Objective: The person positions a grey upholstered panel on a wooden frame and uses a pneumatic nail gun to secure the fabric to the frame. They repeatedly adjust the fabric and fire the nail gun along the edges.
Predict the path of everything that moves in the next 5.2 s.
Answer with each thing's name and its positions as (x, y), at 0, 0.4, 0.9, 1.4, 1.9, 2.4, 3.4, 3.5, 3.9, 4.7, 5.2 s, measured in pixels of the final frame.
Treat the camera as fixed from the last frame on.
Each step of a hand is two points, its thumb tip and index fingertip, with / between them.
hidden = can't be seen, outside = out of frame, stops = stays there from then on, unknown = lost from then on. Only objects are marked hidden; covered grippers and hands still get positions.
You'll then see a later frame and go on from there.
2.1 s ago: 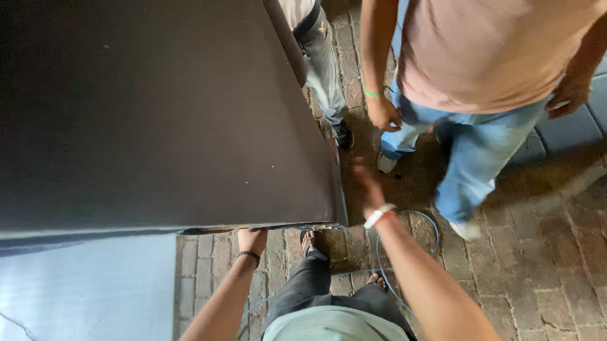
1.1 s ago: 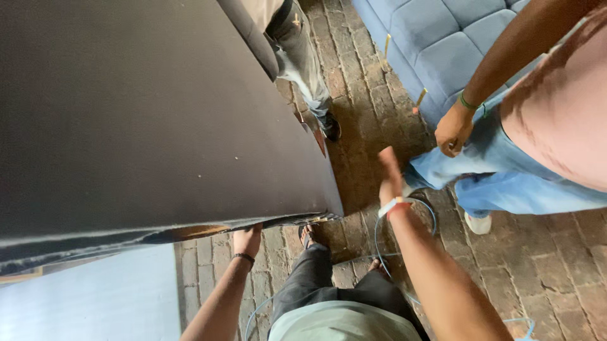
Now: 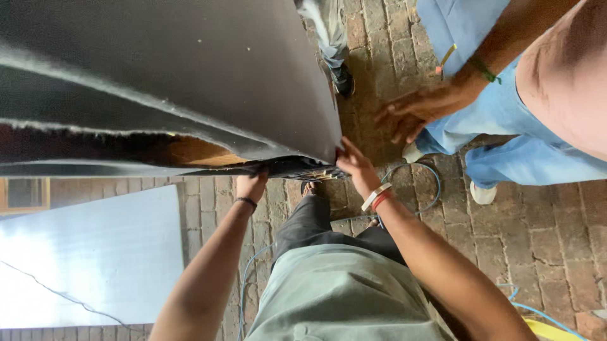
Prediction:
grey upholstered panel: (180, 99) (171, 96) (156, 85) (162, 90) (179, 58) (191, 25) (164, 55) (159, 61) (149, 66) (166, 97) (223, 83)
left hand: (269, 164)/(266, 166) (271, 159)/(267, 153) (270, 160)/(268, 154) (274, 161)/(273, 159) (274, 159)/(271, 155) (284, 162)/(276, 161) (272, 163)/(269, 167) (270, 161)/(268, 168) (266, 160)/(265, 162) (271, 158)/(269, 158) (279, 151)/(280, 156)
right hand: (335, 161)/(339, 135) (344, 177)/(350, 136) (329, 74)/(337, 80) (332, 89)/(336, 87) (361, 168)/(360, 157) (313, 169)/(345, 144) (321, 159)/(333, 141) (320, 161)/(334, 136) (321, 83)/(326, 78) (321, 171)/(331, 129) (318, 149)/(328, 140)

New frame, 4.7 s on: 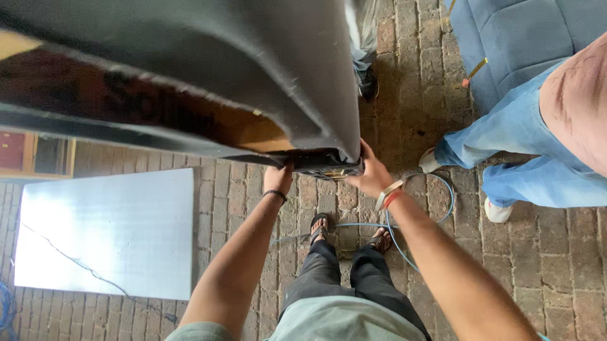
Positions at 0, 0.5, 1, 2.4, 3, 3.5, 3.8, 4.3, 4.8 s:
grey upholstered panel: (199, 85) (257, 76) (278, 80) (261, 36) (318, 107) stops
light blue air hose: (391, 227) (391, 227) (391, 227) (391, 227) (391, 227) (391, 227) (391, 227) outside outside
left hand: (294, 155)/(291, 155) (302, 149)/(301, 154) (307, 157)/(301, 161) (310, 174)/(297, 160) (320, 206)/(315, 194) (406, 301)/(411, 292) outside outside outside
right hand: (343, 174)/(357, 134) (342, 152)/(353, 144) (343, 156)/(354, 151) (355, 152)/(365, 146) (369, 219)/(386, 208) outside outside outside outside

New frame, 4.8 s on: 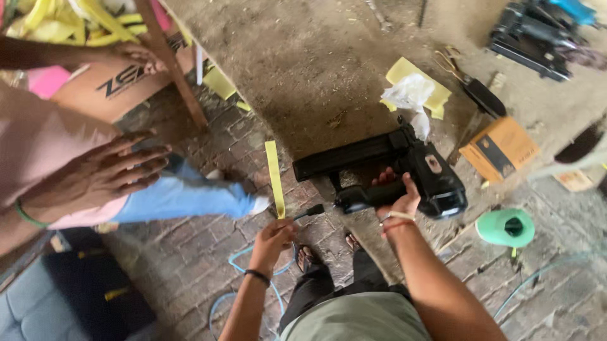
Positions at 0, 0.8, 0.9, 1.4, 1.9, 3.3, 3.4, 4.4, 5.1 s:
black pneumatic nail gun: (398, 172) (278, 257) (236, 313) outside outside outside outside outside outside
light blue air hose: (283, 225) outside outside outside outside outside outside outside outside
left hand: (289, 228)/(292, 222) (265, 277)/(248, 253) (245, 326)/(224, 307) outside outside outside outside outside outside
right hand: (402, 175)/(396, 174) (309, 239)/(305, 239) (283, 274)/(280, 270) outside outside outside outside outside outside

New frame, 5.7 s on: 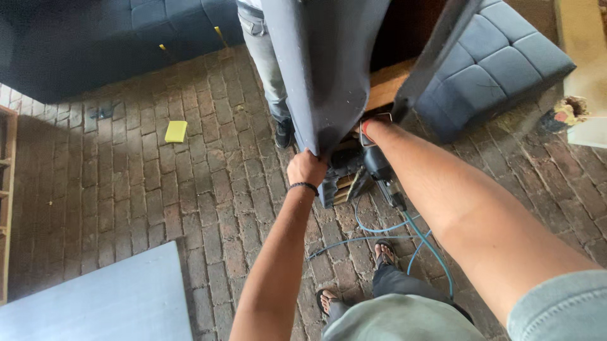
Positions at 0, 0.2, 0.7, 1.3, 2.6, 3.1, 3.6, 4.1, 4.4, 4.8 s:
grey upholstered panel: (356, 76) (356, 68) (359, 67) (353, 77) (343, 115) hidden hidden hidden hidden hidden
black pneumatic nail gun: (375, 161) (374, 161) (376, 160) (361, 173) (385, 194) (295, 231) (175, 321) outside outside outside
light blue air hose: (424, 242) (426, 245) (424, 237) (421, 233) (271, 327) outside outside outside outside outside
left hand: (326, 151)/(313, 159) (327, 150)/(313, 158) (325, 152)/(312, 159) (324, 155)/(313, 162) (333, 231)/(335, 228) unknown
right hand: (342, 113)/(346, 125) (342, 114)/(347, 127) (342, 119)/(347, 132) (326, 134)/(335, 147) (398, 209)/(399, 213) (312, 231)/(315, 232) (216, 323)/(213, 319) outside outside outside

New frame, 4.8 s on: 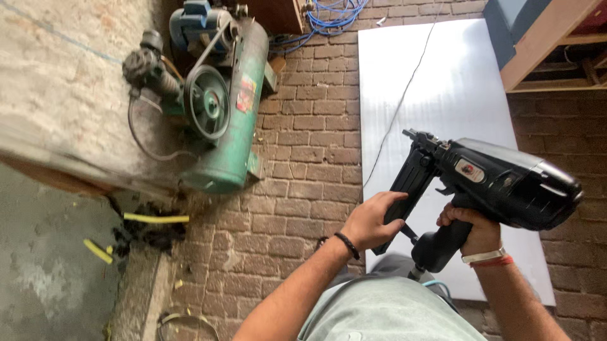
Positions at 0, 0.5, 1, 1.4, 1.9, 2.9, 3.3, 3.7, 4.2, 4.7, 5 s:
black pneumatic nail gun: (469, 189) (412, 35) outside outside outside outside outside outside outside outside outside
light blue air hose: (438, 285) (383, 114) outside outside hidden hidden hidden outside outside outside outside
left hand: (403, 223)/(406, 194) (368, 62)/(368, 41) outside outside outside outside outside outside outside outside outside
right hand: (457, 213)/(454, 203) (406, 59)/(399, 54) outside outside outside outside outside outside outside outside outside

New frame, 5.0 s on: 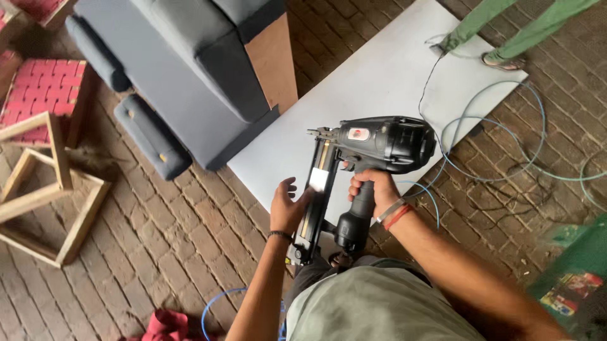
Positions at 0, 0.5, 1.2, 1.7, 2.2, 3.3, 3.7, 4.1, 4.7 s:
black pneumatic nail gun: (360, 159) (424, 130) outside outside outside outside outside outside outside
silver strip of staples: (319, 179) (375, 111) outside outside outside hidden hidden hidden hidden
light blue air hose: (446, 156) (515, 86) (563, 20) outside outside outside outside outside outside
left hand: (311, 192)/(297, 186) (314, 169)/(320, 170) outside outside outside outside outside outside outside
right hand: (361, 175)/(348, 167) (415, 140)/(406, 131) outside outside outside outside outside outside outside

